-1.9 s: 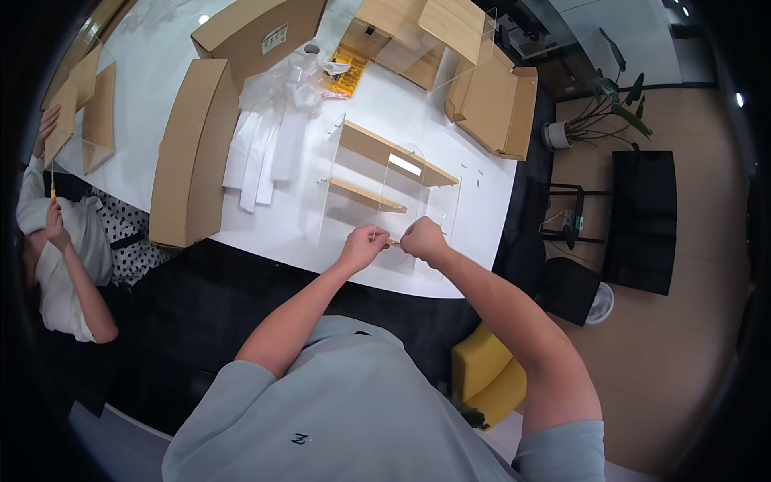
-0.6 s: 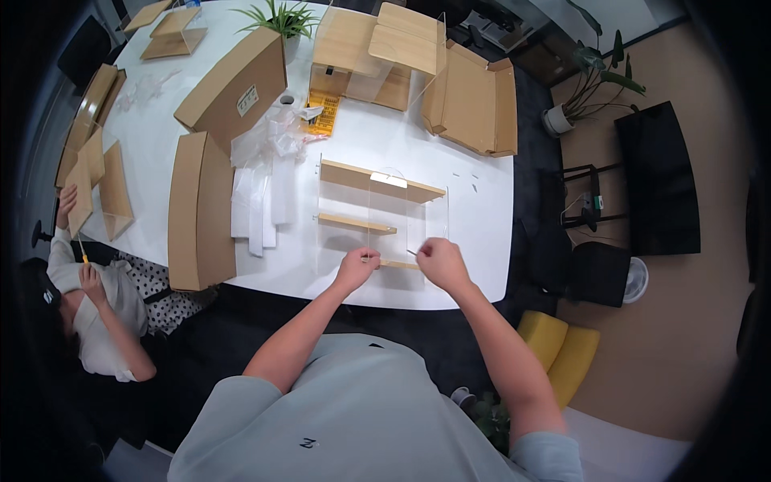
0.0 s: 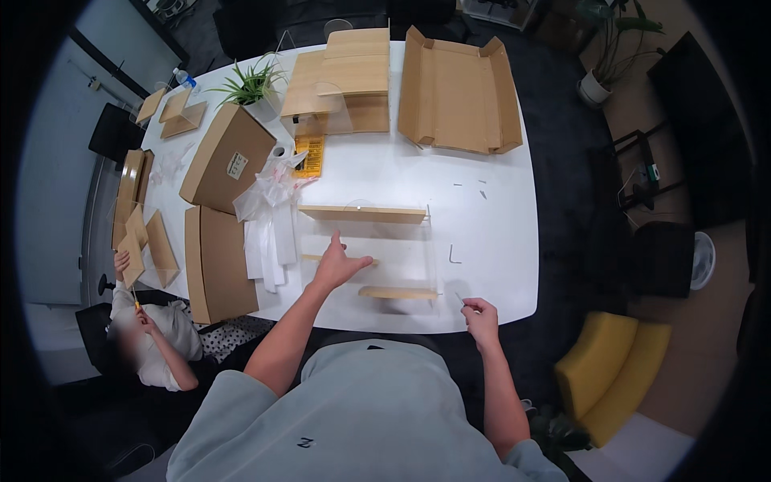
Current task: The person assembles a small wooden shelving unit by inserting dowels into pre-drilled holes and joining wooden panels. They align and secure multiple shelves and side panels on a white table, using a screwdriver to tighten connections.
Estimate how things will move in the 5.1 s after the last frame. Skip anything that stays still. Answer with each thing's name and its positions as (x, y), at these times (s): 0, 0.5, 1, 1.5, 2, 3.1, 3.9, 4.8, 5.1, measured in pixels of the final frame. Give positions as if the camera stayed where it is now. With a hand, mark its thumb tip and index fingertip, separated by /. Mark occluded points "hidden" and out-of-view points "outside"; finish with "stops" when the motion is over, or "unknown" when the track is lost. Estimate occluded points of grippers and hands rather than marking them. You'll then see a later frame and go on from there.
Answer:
small black-handled screwdriver: (465, 304) (448, 275) (465, 270) (456, 270) (443, 265) (378, 258) (363, 258) (376, 256) (362, 256)
left hand: (367, 260)/(334, 233) (372, 262)/(345, 232) (348, 256)/(342, 234) (315, 247)/(309, 238) (312, 249)/(312, 240) (370, 258)/(363, 243) (377, 259)/(372, 249) stops
right hand: (463, 309)/(462, 301) (443, 277)/(443, 270) (466, 272)/(471, 267) (448, 267)/(454, 276) (437, 263)/(444, 275) (396, 266)/(398, 264) (386, 268)/(392, 268) (393, 259)/(395, 259) (384, 268)/(388, 266)

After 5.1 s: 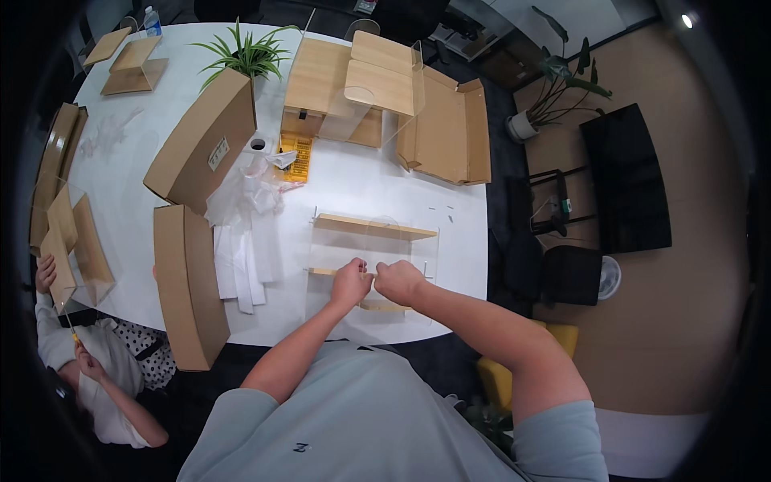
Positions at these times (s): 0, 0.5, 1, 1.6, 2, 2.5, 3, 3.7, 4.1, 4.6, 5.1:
small black-handled screwdriver: (376, 276) (386, 277) (448, 281) (441, 259) (446, 266) stops
L-shaped metal hex key: (426, 272) (426, 272) (426, 272) (426, 272) (425, 269) (451, 284) (454, 251) (391, 221) stops
left hand: (370, 276)/(364, 267) (371, 276)/(365, 268) (354, 281)/(343, 266) (338, 280)/(330, 264) (339, 284)/(333, 269) (356, 259)/(346, 242) (380, 232)/(362, 218) (383, 237)/(378, 228) (383, 237)/(378, 227) (385, 235)/(378, 226) (385, 231)/(384, 220)
right hand: (388, 286)/(390, 284) (392, 273)/(392, 273) (446, 283)/(445, 284) (420, 268)/(425, 266) (414, 276)/(415, 277) (447, 282)/(443, 286) (454, 249)/(450, 259) (399, 229)/(404, 229) (403, 230)/(404, 230) (401, 231)/(403, 231) (395, 229)/(399, 232)

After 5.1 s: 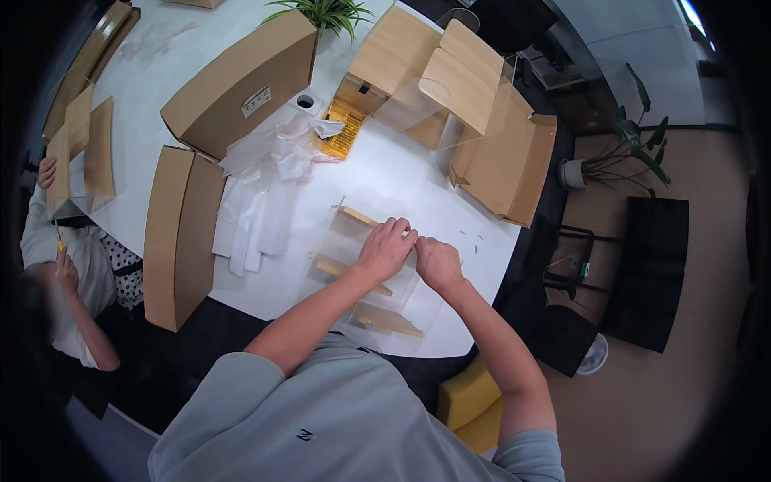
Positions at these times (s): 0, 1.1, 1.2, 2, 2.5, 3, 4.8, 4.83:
right hand: (419, 247)/(422, 252) (438, 253)/(433, 247) (435, 252)/(434, 248) (428, 254)/(438, 261) (427, 255)/(438, 260) (427, 257)/(434, 258) stops

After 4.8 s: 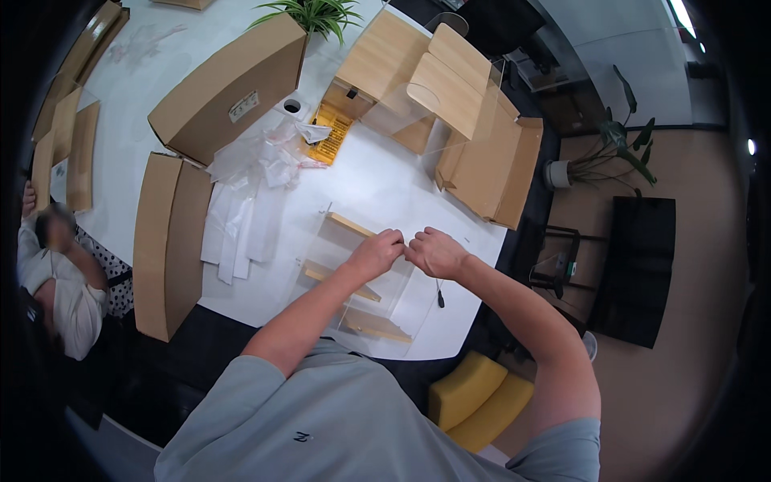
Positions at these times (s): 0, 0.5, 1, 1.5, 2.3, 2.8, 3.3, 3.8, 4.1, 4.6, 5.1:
left hand: (399, 253)/(397, 253) (374, 248)/(369, 229) (383, 250)/(383, 237) (385, 247)/(387, 236) (384, 252)/(385, 240) stops
right hand: (411, 257)/(419, 257) (409, 254)/(415, 257) (412, 249)/(404, 264) (418, 260)/(416, 267) (417, 255)/(423, 255) (416, 256)/(419, 258) (407, 251)/(409, 262) (416, 258)/(420, 263) (416, 258)/(418, 259) stops

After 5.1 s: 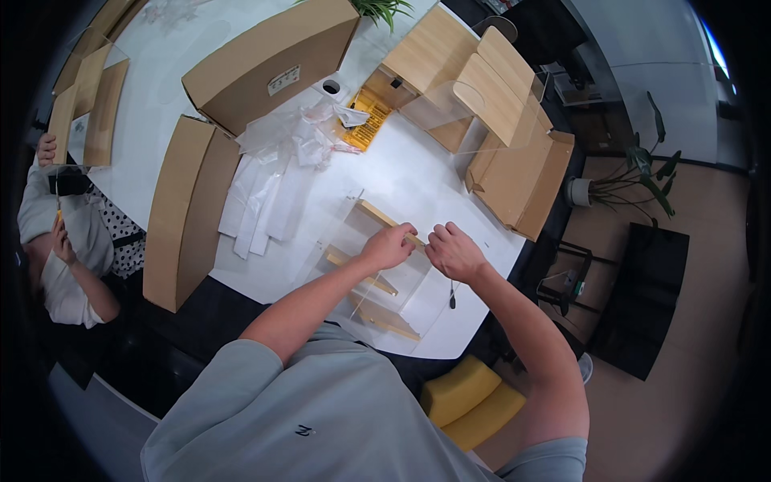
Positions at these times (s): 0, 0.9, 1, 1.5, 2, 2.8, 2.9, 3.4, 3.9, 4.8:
right hand: (434, 253)/(441, 253) (427, 247)/(426, 255) (426, 246)/(421, 256) (438, 253)/(440, 259) stops

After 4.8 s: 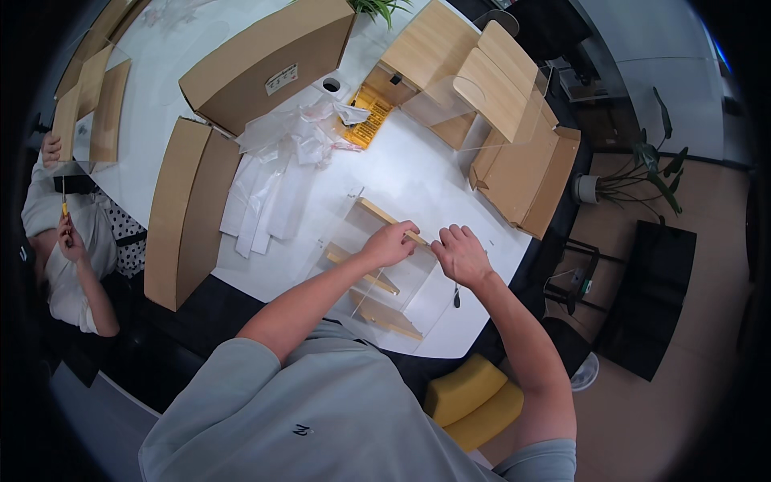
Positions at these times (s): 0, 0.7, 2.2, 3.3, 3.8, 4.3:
L-shaped metal hex key: (430, 245) (426, 243) (397, 299) (407, 287) (402, 289) (398, 287)
left hand: (410, 244)/(414, 234) (410, 244)/(414, 235) (377, 276)/(377, 261) (378, 278)/(370, 265) stops
right hand: (441, 251)/(444, 253) (438, 250)/(444, 251) (405, 304)/(403, 301) (411, 288)/(411, 289) (406, 294)/(409, 295) (404, 296)/(406, 296)

